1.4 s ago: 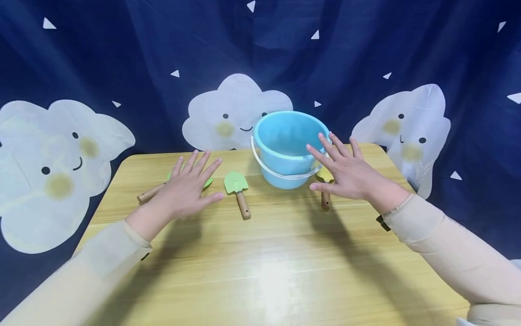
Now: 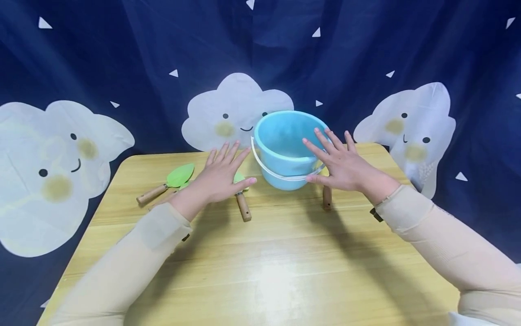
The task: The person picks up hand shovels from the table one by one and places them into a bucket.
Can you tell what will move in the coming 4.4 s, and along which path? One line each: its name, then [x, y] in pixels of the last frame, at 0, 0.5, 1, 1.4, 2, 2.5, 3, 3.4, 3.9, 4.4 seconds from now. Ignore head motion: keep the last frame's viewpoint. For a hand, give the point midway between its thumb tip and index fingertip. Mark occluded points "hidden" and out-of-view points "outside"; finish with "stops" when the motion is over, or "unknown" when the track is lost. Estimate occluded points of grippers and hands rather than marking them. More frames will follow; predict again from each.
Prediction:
right hand: [305, 159] [303, 158] [301, 158] [299, 158] [295, 157] [294, 159] [294, 160] [301, 165] [302, 165] [299, 168]

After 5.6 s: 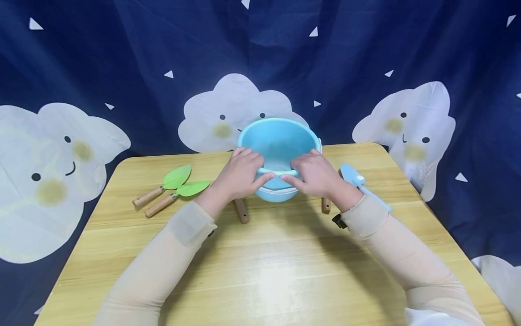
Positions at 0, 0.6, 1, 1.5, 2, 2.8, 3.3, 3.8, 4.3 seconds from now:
light blue plastic bucket with white handle: [279, 159] [276, 162] [273, 165] [269, 168] [266, 173] [263, 176] stops
left hand: [265, 174] [261, 178] [258, 181] [255, 186] [249, 193] [246, 200] [247, 200] [248, 199] [234, 188]
right hand: [290, 177] [288, 181] [285, 185] [281, 191] [278, 197] [276, 203] stops

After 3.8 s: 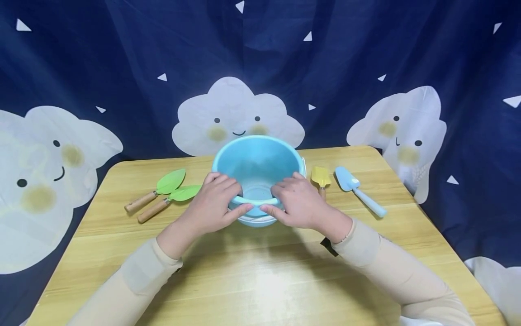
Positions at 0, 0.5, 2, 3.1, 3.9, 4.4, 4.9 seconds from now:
pale green round-bladed shovel with wooden handle: [234, 213] [234, 213] [234, 213] [220, 205] [218, 204] [211, 200] [206, 196]
left hand: [244, 204] [229, 192] [208, 198] [216, 214] [217, 218] [206, 215] [193, 211]

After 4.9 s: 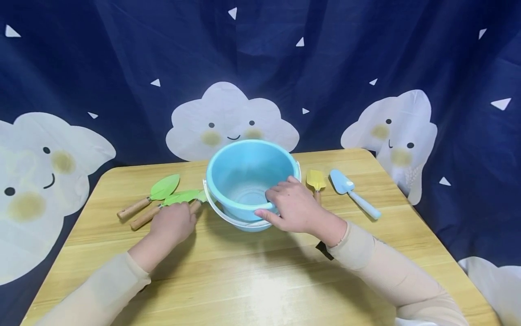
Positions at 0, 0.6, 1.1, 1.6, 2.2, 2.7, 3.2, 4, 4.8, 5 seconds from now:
pale green round-bladed shovel with wooden handle: [199, 202] [198, 201] [198, 200] [197, 200] [193, 202] [187, 204] [182, 198] [172, 161] [189, 157] [196, 159]
left hand: [188, 217] [183, 211] [181, 205] [182, 199] [181, 199] [175, 198] [169, 190] [151, 155] [165, 152] [174, 155]

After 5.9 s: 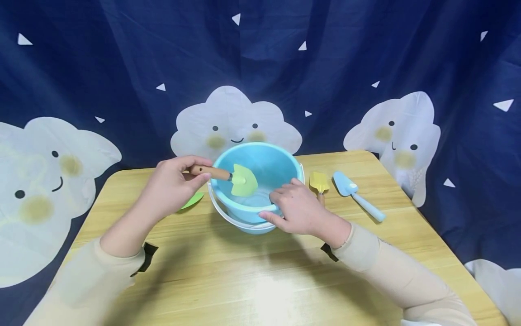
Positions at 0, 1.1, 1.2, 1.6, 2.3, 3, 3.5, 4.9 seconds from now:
pale green round-bladed shovel with wooden handle: [225, 176] [251, 186] [252, 186] [254, 187] [259, 193] [265, 194] [265, 194] [257, 200]
left hand: [209, 172] [240, 180] [242, 180] [246, 180] [255, 185] [263, 187] [264, 187] [254, 197]
right hand: [270, 215] [268, 214] [268, 214] [269, 214] [269, 215] [261, 207] [261, 206] [270, 214]

